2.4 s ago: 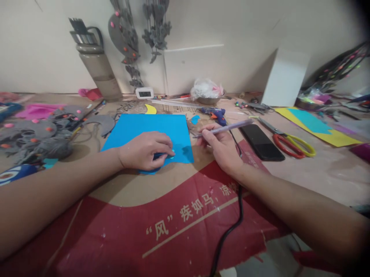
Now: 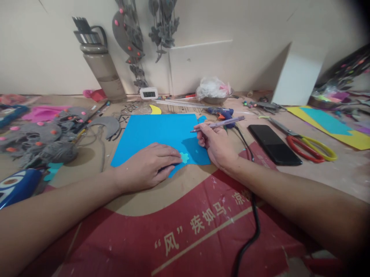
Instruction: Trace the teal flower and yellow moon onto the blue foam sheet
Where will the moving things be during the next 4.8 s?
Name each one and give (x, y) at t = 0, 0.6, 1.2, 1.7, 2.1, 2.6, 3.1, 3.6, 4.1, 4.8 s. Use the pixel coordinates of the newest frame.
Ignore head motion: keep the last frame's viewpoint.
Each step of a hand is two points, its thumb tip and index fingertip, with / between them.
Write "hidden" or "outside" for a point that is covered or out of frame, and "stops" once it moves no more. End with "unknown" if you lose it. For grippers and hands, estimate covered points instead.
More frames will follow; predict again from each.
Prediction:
purple pen: (220, 124) (218, 124) (218, 124) (217, 125) (217, 125) (215, 132) (212, 135) (211, 136) stops
left hand: (176, 168)/(184, 164) (177, 168)/(184, 164) (173, 167)/(185, 164) (169, 167)/(186, 165) stops
right hand: (199, 122)/(196, 128) (198, 122)/(196, 129) (198, 123)/(195, 130) (197, 124)/(195, 131) (195, 126)/(193, 134) (195, 141)/(200, 151) (191, 145)/(198, 157) (190, 147)/(197, 158) stops

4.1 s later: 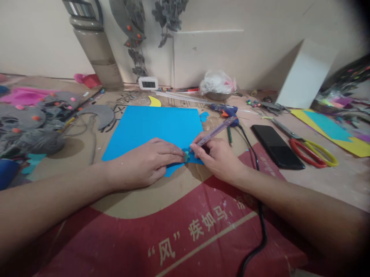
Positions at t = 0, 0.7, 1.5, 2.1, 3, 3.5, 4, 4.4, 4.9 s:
purple pen: (214, 134) (212, 134) (212, 134) (211, 135) (211, 137) (210, 137) stops
right hand: (191, 144)/(196, 156) (190, 146)/(196, 155) (191, 148)/(196, 156) (189, 150)/(193, 159) (188, 152)/(194, 162) (188, 153)/(193, 163) (187, 155)/(192, 165) (186, 155)/(190, 165) (185, 154)/(189, 164)

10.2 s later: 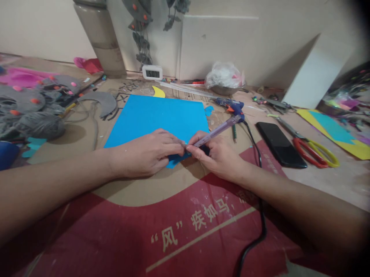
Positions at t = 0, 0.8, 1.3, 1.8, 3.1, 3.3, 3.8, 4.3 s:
purple pen: (214, 133) (217, 130) (229, 123) (223, 126) (218, 127) stops
left hand: (168, 155)/(182, 160) (167, 154)/(184, 159) (170, 157)/(189, 159) stops
right hand: (187, 148)/(188, 154) (190, 146)/(192, 154) (201, 129)/(202, 138) (200, 134)/(203, 147) (196, 138)/(200, 149) (196, 138)/(199, 148) stops

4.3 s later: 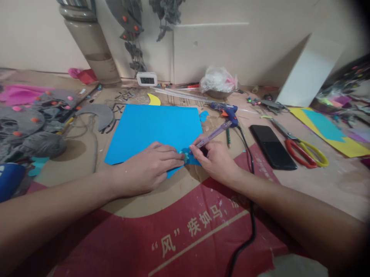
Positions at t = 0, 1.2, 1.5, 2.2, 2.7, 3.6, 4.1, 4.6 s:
purple pen: (212, 136) (209, 133) (207, 124) (203, 129) stops
right hand: (190, 146)/(195, 155) (189, 144)/(193, 153) (189, 137)/(194, 147) (185, 143)/(189, 152) (185, 143)/(188, 151) (188, 143)/(191, 150) (187, 142)/(191, 151) (185, 144)/(190, 153)

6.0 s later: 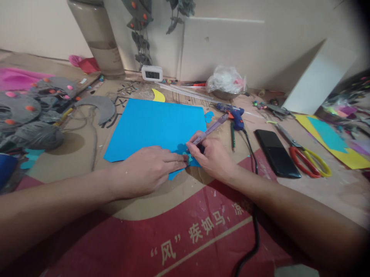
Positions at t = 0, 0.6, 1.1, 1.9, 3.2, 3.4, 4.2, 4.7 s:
purple pen: (209, 132) (207, 131) (205, 130) (205, 130) (220, 139) (220, 139) (219, 141) (214, 133)
left hand: (169, 169)/(186, 167) (171, 168)/(187, 167) (171, 168)/(187, 167) (171, 169)/(186, 167) (169, 169)/(186, 168) (169, 168)/(186, 168) (176, 184)/(184, 167) (176, 181)/(185, 168)
right hand: (187, 143)/(191, 152) (185, 143)/(189, 151) (184, 143)/(189, 152) (184, 144)/(188, 153) (195, 144)/(193, 152) (196, 145)/(193, 150) (194, 147)/(193, 151) (188, 142)/(190, 151)

